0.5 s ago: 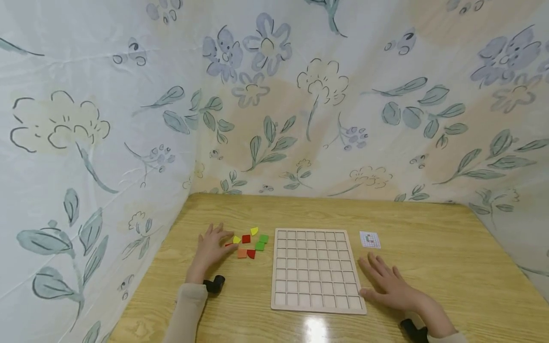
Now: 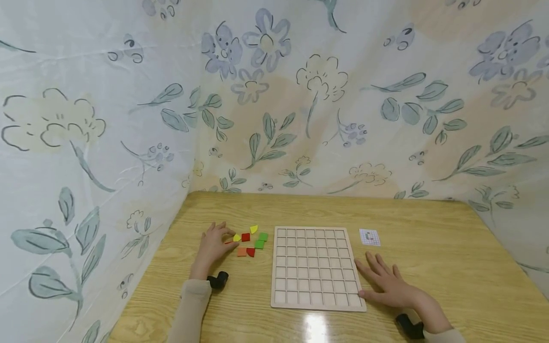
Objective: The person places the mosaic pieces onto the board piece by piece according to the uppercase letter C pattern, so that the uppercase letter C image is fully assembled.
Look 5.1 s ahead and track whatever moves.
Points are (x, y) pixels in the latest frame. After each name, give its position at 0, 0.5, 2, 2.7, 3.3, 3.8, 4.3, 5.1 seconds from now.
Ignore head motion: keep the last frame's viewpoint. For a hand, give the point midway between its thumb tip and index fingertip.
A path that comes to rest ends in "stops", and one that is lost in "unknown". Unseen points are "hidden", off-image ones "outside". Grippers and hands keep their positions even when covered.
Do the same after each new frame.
yellow quarter-circle mosaic piece: (237, 237) (237, 236) (241, 232) (261, 237) (279, 238) (291, 237) (299, 240) (301, 242)
left hand: (237, 240) (237, 239) (242, 235) (262, 239) (281, 242) (294, 241) (301, 243) (302, 245)

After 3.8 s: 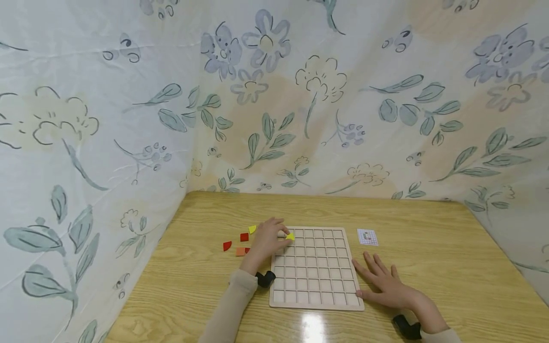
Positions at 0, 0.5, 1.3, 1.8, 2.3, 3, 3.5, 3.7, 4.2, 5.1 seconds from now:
yellow quarter-circle mosaic piece: (290, 236) (298, 240) stops
left hand: (293, 240) (300, 242) (301, 245) (300, 245) (296, 240) (275, 241) (255, 239) (249, 239) stops

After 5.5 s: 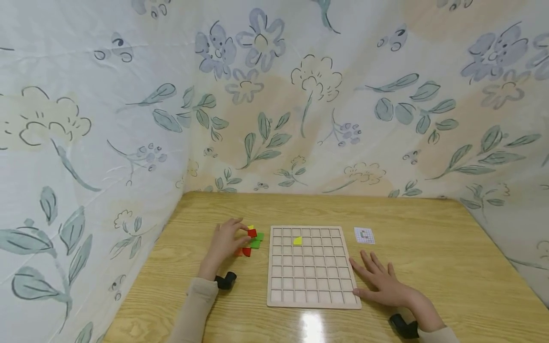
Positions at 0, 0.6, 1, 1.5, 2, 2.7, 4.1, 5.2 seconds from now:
red square mosaic piece: (252, 232) (270, 234) (283, 235) (297, 237) (306, 239) stops
left hand: (251, 236) (270, 237) (281, 237) (296, 239) (305, 241) (306, 242) (298, 238) (261, 229)

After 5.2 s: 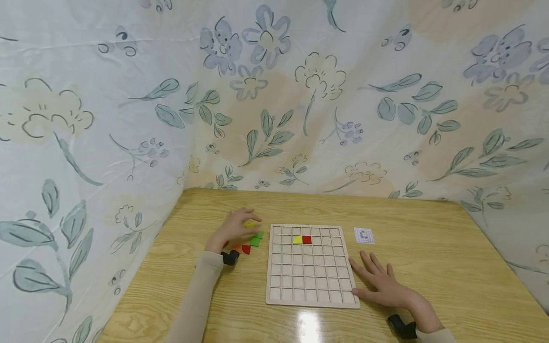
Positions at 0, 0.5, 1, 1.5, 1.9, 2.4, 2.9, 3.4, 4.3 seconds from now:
yellow quarter-circle mosaic piece: (250, 226) (250, 226) (250, 226) (251, 226) (251, 226) (253, 226) (264, 224) (277, 228) (300, 234)
left hand: (262, 227) (252, 226) (251, 225) (252, 226) (252, 227) (253, 227) (263, 227) (276, 230) (299, 236)

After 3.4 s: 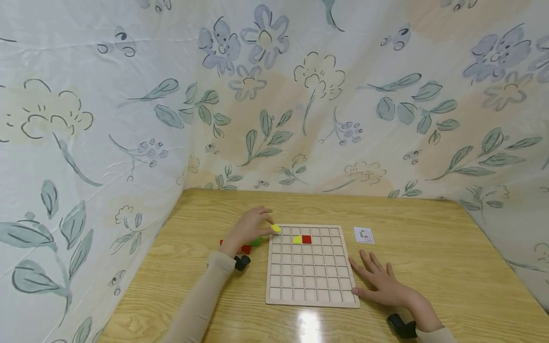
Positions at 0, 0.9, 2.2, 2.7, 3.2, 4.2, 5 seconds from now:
yellow quarter-circle mosaic piece: (276, 229) (300, 234) (317, 239) stops
left hand: (276, 231) (298, 236) (317, 242) (317, 241) (311, 238) (271, 232) (259, 234)

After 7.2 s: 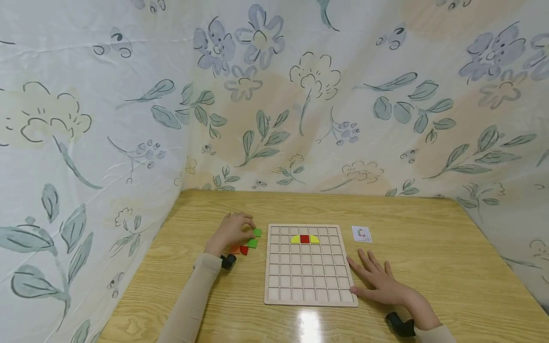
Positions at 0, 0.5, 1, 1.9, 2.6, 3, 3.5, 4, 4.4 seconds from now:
green square mosaic piece: (256, 232) (258, 230) (269, 234) (289, 245) (295, 246) stops
left hand: (257, 234) (258, 233) (268, 237) (288, 248) (295, 249) (295, 251) (295, 250) (291, 245) (278, 239)

